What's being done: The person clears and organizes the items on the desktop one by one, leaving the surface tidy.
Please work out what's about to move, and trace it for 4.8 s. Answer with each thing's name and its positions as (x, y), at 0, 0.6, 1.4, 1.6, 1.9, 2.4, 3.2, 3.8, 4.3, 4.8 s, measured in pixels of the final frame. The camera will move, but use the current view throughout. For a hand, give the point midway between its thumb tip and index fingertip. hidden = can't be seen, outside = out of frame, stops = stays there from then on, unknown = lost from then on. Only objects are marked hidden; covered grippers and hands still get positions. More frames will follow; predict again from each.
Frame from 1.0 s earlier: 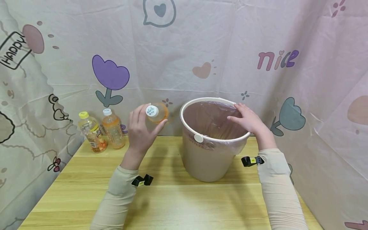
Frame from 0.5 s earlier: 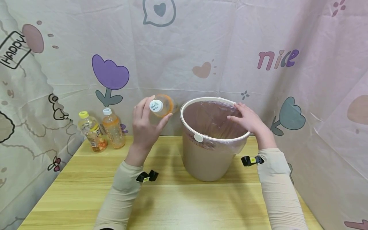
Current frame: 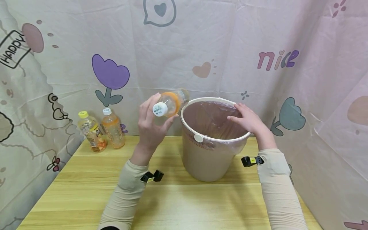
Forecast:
white-capped bottle with orange label: (173, 102) (185, 111) (192, 112) (193, 112) (194, 111) (195, 112) (212, 131) stops
left hand: (163, 105) (174, 115) (181, 117) (182, 116) (183, 116) (184, 117) (191, 134) (182, 135) (169, 142) (149, 145)

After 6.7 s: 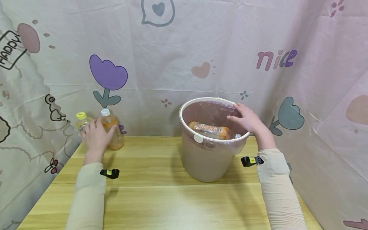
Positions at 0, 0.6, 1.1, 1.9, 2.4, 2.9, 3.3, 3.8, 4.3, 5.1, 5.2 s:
white-capped bottle with orange label: (112, 130) (113, 130) (114, 130) (116, 132) (121, 133) (129, 131) (135, 129) (140, 127) (144, 120) (154, 107) (156, 106)
left hand: (101, 121) (102, 120) (103, 121) (107, 124) (114, 126) (123, 125) (129, 124) (133, 122) (132, 118) (144, 110) (147, 109)

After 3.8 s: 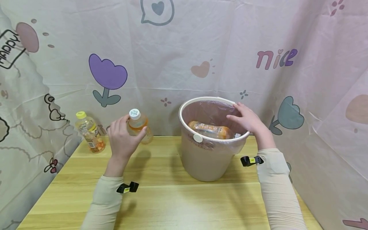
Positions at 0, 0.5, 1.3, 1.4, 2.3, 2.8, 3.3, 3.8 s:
white-capped bottle with orange label: (140, 127) (144, 120) (154, 106) (156, 106) (182, 112) (196, 119) (202, 123) (207, 126)
left hand: (132, 122) (132, 118) (144, 110) (146, 109) (170, 114) (184, 116) (191, 120) (198, 128)

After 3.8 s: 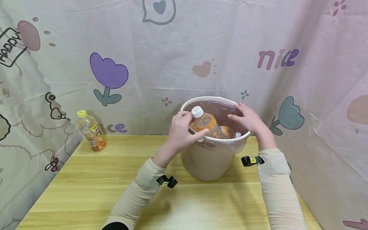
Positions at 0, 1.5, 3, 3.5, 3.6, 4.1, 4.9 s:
left hand: (199, 127) (200, 128) (150, 141) (127, 146) (121, 146) (99, 141) (78, 129)

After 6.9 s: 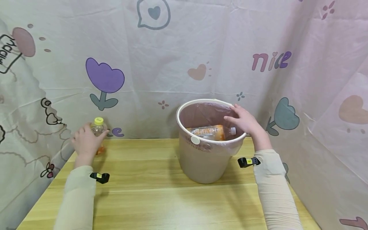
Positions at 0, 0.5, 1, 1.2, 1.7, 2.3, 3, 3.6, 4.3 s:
yellow-capped plastic bottle: (99, 135) (105, 137) (111, 135) (114, 134) (124, 127) (137, 118) (161, 109) (177, 107) (188, 112)
left hand: (92, 127) (103, 132) (110, 133) (113, 132) (124, 126) (140, 120) (161, 116) (173, 116) (181, 118)

